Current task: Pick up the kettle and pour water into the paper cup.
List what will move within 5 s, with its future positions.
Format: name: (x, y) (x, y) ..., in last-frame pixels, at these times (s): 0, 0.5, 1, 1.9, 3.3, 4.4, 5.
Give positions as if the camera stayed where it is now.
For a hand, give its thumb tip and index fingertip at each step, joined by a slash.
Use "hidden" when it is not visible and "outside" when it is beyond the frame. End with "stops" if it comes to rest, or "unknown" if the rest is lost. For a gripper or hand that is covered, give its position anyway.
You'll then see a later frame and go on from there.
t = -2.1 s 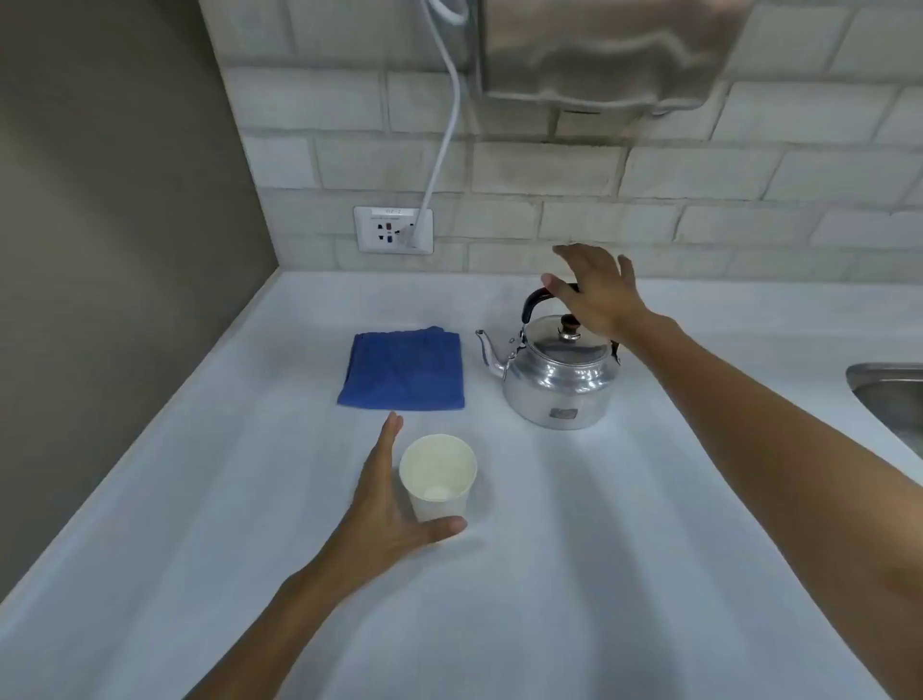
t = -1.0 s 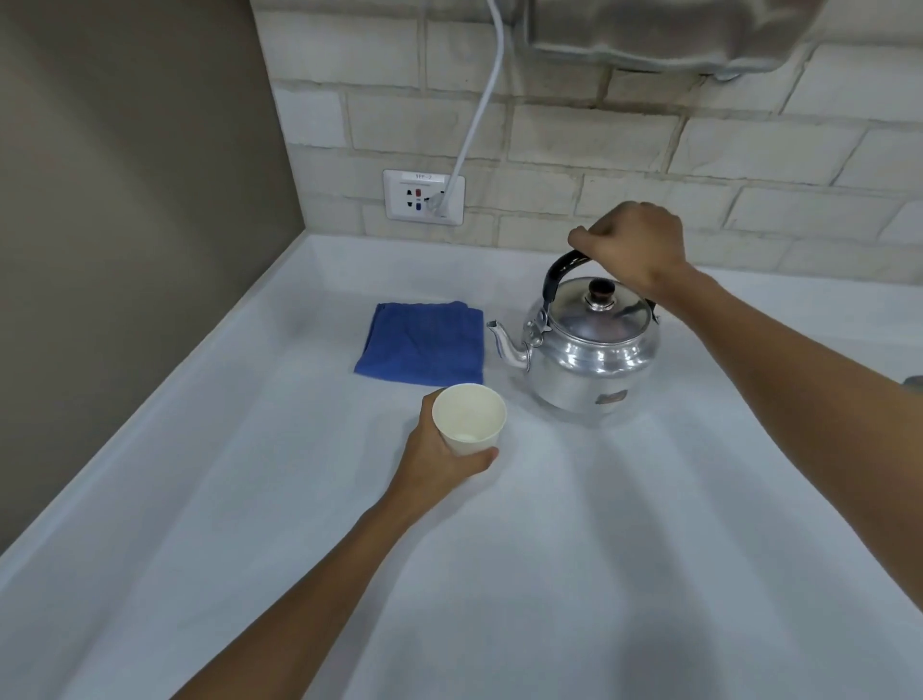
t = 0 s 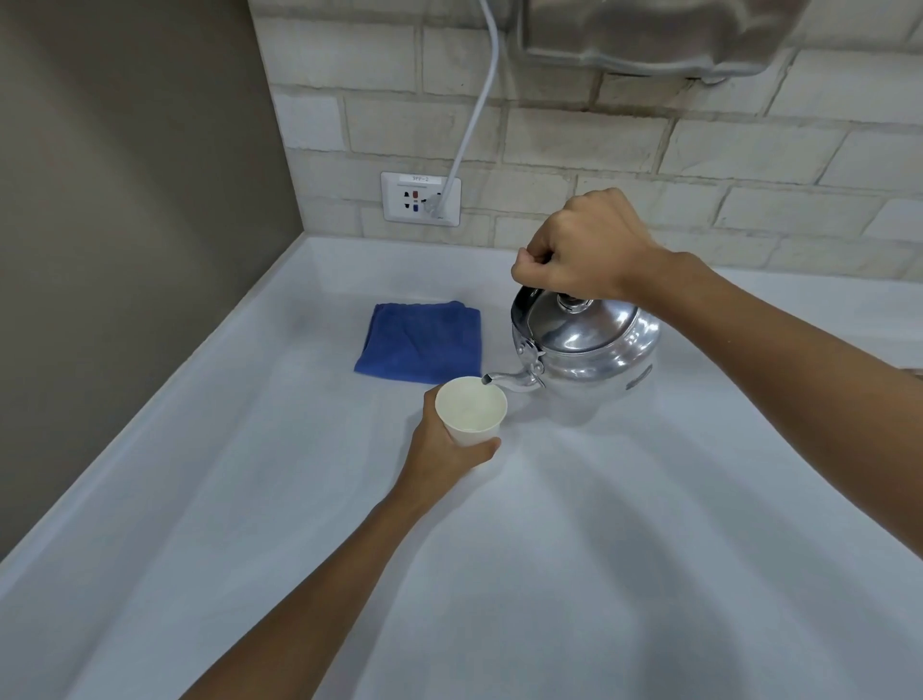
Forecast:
silver kettle with black handle: (587, 336) (579, 332) (583, 326) (600, 315) (611, 308) (583, 343) (578, 348)
right hand: (534, 251)/(579, 258) (516, 256)/(556, 260) (519, 249)/(557, 255) (531, 238)/(574, 242) (541, 231)/(585, 235) (574, 220)/(610, 237) (577, 243)/(602, 259)

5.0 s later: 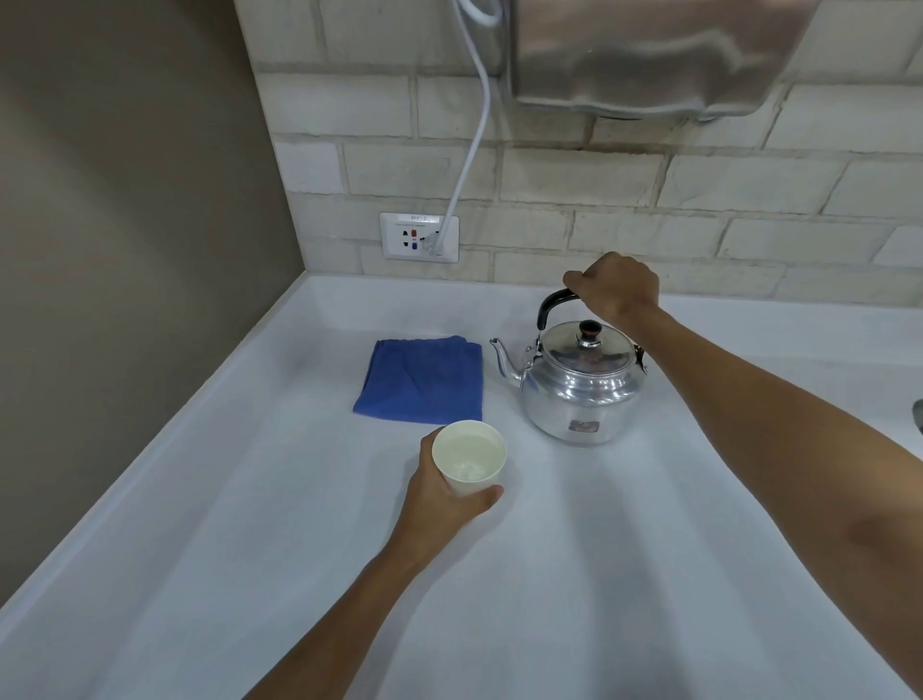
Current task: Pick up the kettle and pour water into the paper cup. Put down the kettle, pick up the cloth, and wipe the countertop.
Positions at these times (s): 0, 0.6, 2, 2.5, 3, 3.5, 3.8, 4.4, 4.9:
blue cloth: (423, 380) (423, 380) (425, 386) (397, 405) (375, 426) (343, 461) (330, 542) (320, 605) (369, 645)
left hand: (505, 488)/(457, 428) (504, 490)/(456, 426) (467, 400)/(458, 365) (438, 414)/(430, 380) (413, 429)/(411, 394) (381, 465)/(377, 426) (370, 554)/(369, 492) (374, 602)/(370, 552) (426, 646)/(410, 592)
right hand: (576, 280)/(601, 297) (569, 282)/(594, 300) (521, 493)/(539, 472) stops

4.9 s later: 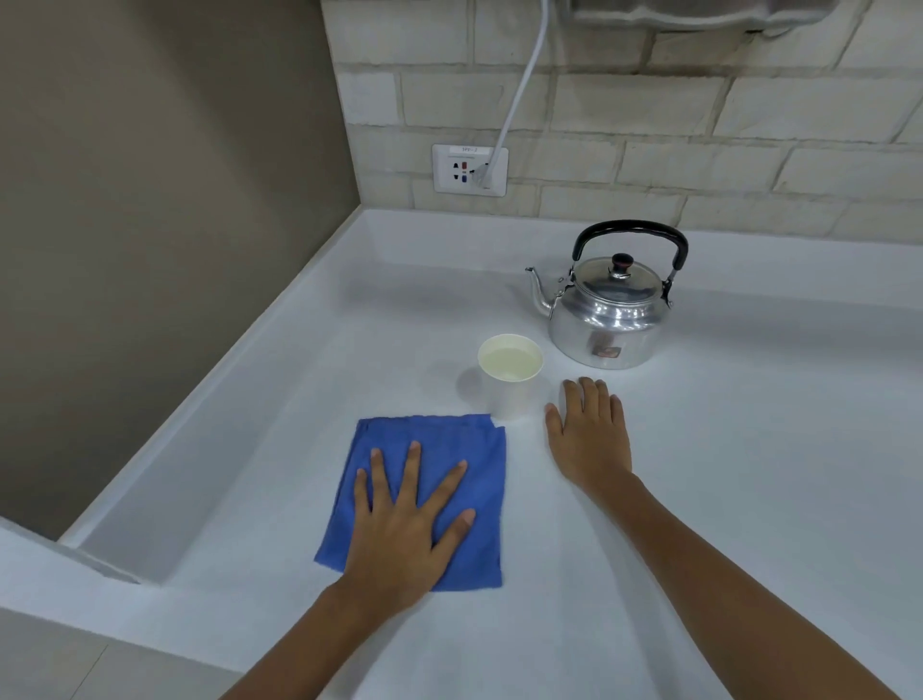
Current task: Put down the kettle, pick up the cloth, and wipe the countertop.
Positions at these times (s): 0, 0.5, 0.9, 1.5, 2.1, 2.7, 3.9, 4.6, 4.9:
blue cloth: (421, 501) (475, 517) (495, 524) (629, 480) (607, 423) (621, 441) (477, 505) (434, 504) (385, 412)
left hand: (467, 506)/(454, 473) (533, 519)/(505, 496) (435, 422)/(434, 394) (430, 423)/(425, 386) (431, 421)/(424, 381) (434, 425)/(423, 383) (414, 408)/(403, 378) (474, 479)/(451, 450) (427, 390)/(405, 358)
right hand: (554, 408)/(574, 386) (564, 408)/(577, 382) (483, 487)/(475, 470) (587, 453)/(600, 415) (567, 401)/(573, 368) (582, 430)/(575, 395) (453, 482)/(451, 484) (575, 427)/(585, 391) (572, 427)/(584, 390)

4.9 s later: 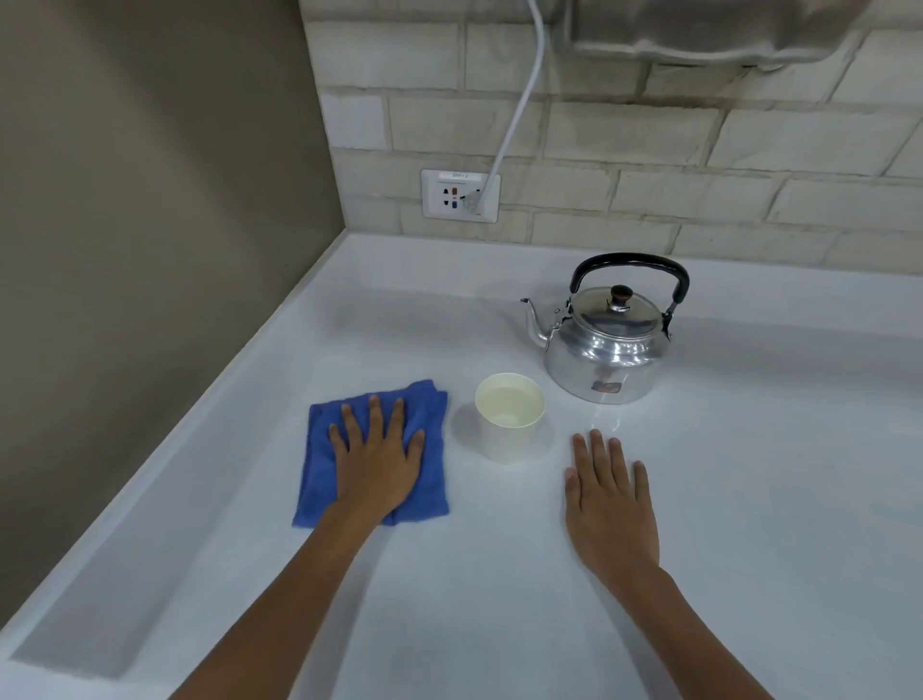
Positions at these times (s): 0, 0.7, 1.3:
blue cloth: (374, 456) (411, 380) (440, 345)
left hand: (419, 431)/(395, 396) (448, 365)/(440, 338) (477, 336)/(472, 315)

